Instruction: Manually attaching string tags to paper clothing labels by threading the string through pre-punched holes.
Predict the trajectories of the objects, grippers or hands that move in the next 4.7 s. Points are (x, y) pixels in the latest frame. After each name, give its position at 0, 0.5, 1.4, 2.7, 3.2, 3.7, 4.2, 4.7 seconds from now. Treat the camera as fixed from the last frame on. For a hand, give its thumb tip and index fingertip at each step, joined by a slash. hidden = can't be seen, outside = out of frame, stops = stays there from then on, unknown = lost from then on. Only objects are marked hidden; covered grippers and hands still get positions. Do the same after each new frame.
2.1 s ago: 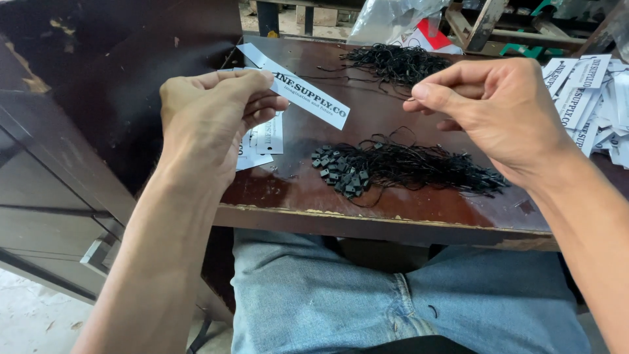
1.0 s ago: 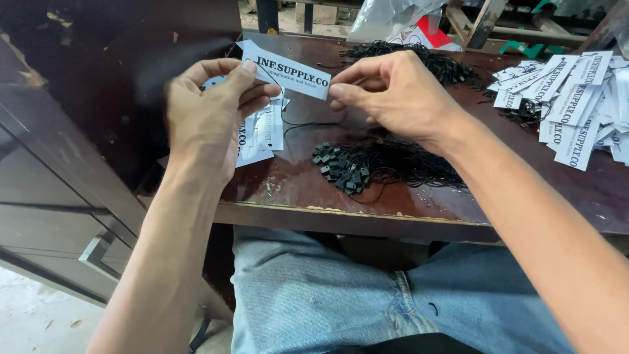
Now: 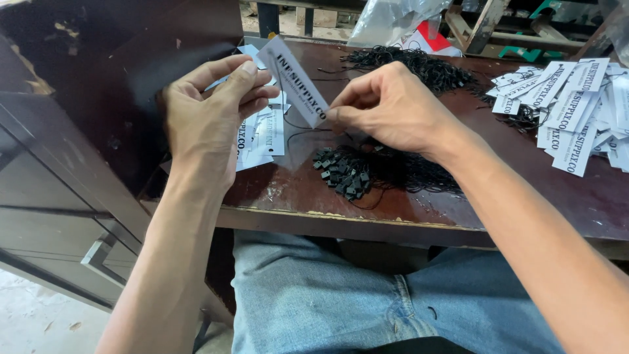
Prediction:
white printed paper label: (293, 82) (479, 34) (586, 85) hidden hidden hidden hidden hidden
black tag string: hidden hidden hidden hidden (366, 146) (377, 134) (396, 137) (403, 139)
left hand: (256, 61)/(256, 59) (251, 59)/(255, 62) (125, 58)/(213, 90) (318, 111)/(296, 152) (317, 109)/(306, 144) (348, 119)/(350, 93) (387, 121)/(388, 130) (402, 133)/(394, 151)
right hand: (326, 119)/(327, 123) (478, 74)/(479, 72) (593, 83)/(587, 82) (379, 135)/(378, 142) (355, 140)/(356, 141) (357, 113)/(357, 123) (384, 110)/(387, 92) (387, 115)/(389, 93)

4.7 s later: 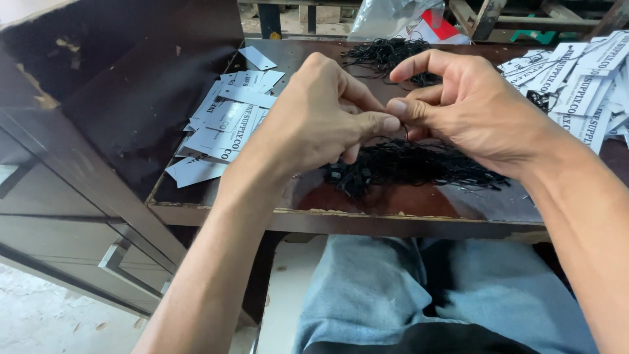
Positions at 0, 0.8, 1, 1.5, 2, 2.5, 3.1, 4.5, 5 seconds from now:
white printed paper label: (248, 96) (248, 96) (248, 96) (248, 96) (248, 96) (248, 96) (269, 73) (373, 20) (400, 18)
black tag string: (405, 130) (380, 114) (378, 95) (401, 83) (415, 105) (442, 117) (429, 125) (421, 119) (419, 106)
left hand: (402, 124)/(395, 143) (368, 111)/(359, 131) (342, 77)/(341, 98) (331, 64)/(330, 89) (355, 130)/(340, 148) (248, 103)/(261, 77) (256, 69)/(253, 75) (375, 73)/(366, 65) (404, 62)/(394, 55)
right hand: (388, 106)/(390, 84) (384, 120)/(383, 105) (397, 129)/(393, 126) (455, 109)/(457, 105) (467, 90)/(472, 81) (467, 98)/(477, 88) (462, 102)/(467, 95) (408, 82)/(407, 76) (424, 73)/(417, 69)

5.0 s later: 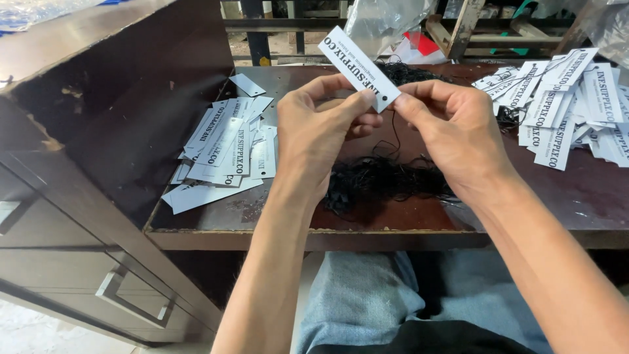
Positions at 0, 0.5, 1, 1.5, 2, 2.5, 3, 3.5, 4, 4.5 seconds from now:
white printed paper label: (359, 68) (359, 69) (352, 67) (360, 72) (354, 72) (350, 77) (362, 89) (346, 93) (334, 95) (344, 102)
black tag string: (395, 130) (394, 132) (393, 132) (390, 131) (385, 132) (373, 140) (389, 106) (373, 105) (391, 101) (343, 118)
left hand: (375, 94)/(367, 86) (372, 93)/(367, 87) (365, 98)/(363, 91) (368, 107)/(372, 100) (373, 107)/(372, 98) (372, 109)/(371, 105) (360, 103)/(356, 93) (329, 107)/(337, 99) (311, 107)/(326, 96) (322, 104)/(331, 93)
right hand: (397, 100)/(390, 97) (390, 107)/(379, 103) (384, 112)/(367, 105) (386, 105)/(377, 109) (381, 106)/(386, 93) (382, 100)/(382, 111) (421, 82)/(411, 88) (449, 72)/(442, 82) (478, 65)/(474, 73) (439, 96)/(434, 95)

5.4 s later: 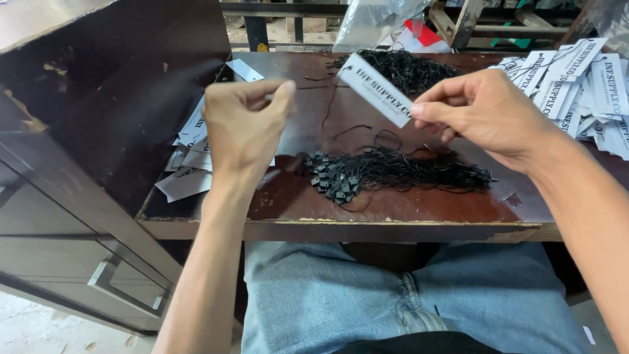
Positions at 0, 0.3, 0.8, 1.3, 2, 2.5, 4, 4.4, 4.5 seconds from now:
white printed paper label: (377, 89) (452, 49) (532, 57) (591, 62) stops
black tag string: hidden hidden hidden hidden hidden (378, 139) (352, 137) (342, 113) (349, 113)
left hand: (292, 85)/(299, 98) (290, 93)/(298, 113) (290, 94)/(298, 115) (292, 96)/(299, 114) (316, 118)/(319, 131) (315, 116)/(318, 131) (320, 117)/(333, 119) (309, 111)/(318, 106) (307, 110)/(316, 105)
right hand: (416, 117)/(410, 115) (478, 83)/(479, 86) unknown

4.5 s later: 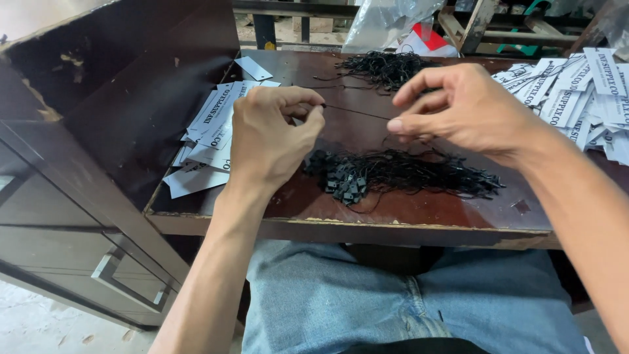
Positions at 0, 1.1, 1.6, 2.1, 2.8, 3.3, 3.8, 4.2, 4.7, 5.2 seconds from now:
white printed paper label: hidden hidden hidden hidden (247, 97) (342, 118) (363, 118) (364, 123) (372, 112) (384, 90)
black tag string: (359, 113) (378, 116) (389, 130) (388, 134) (389, 133) (389, 136) (384, 131) (387, 130) (391, 117) (383, 123)
left hand: (317, 109)/(326, 104) (313, 116)/(322, 109) (303, 107)/(315, 105) (245, 119)/(234, 114) (230, 106)/(248, 85) (351, 102)/(353, 80) (382, 87)/(383, 81) (387, 86)/(385, 89) (382, 81)/(389, 72) (369, 86)/(383, 102)
right hand: (394, 133)/(392, 110) (473, 99)/(446, 85) (430, 96)/(421, 94) (427, 104)/(425, 93) (424, 98)/(423, 100) (396, 94)/(392, 101) (385, 90)/(374, 97) (392, 94)/(373, 96) (391, 90)/(380, 96) (380, 95)/(376, 91)

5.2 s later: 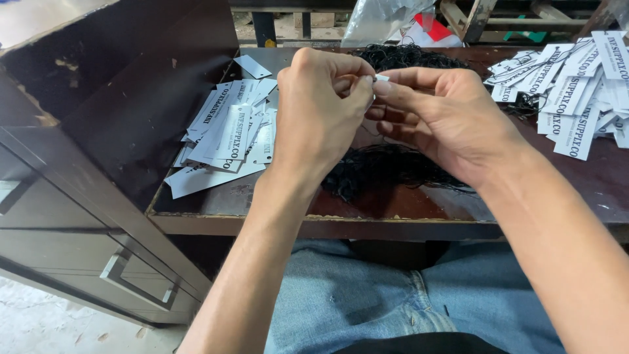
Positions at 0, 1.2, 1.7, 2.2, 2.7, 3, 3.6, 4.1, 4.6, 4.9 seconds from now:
white printed paper label: (379, 83) (365, 107) (346, 102) (332, 99) (327, 100) (321, 99) (335, 88) (364, 72) (552, 46) (607, 47)
black tag string: (379, 116) (366, 72) (360, 81) (370, 67) (377, 70) (377, 70) (328, 104) (339, 110) hidden hidden
left hand: (364, 78)/(379, 95) (351, 65)/(355, 69) (326, 67)/(331, 71) (308, 62)/(313, 68) (303, 64)/(307, 71) (296, 66)/(302, 71) (306, 58)/(306, 62) (300, 52)/(304, 64) (295, 77)/(302, 96) (297, 77)/(304, 98)
right hand: (375, 88)/(372, 83) (376, 85)/(377, 80) (395, 81)/(398, 77) (432, 61)/(434, 56) (455, 68)/(457, 68) (461, 75)/(464, 78) (398, 110)/(395, 100) (399, 107)/(392, 107) (569, 70)/(569, 76) (617, 64)/(615, 74)

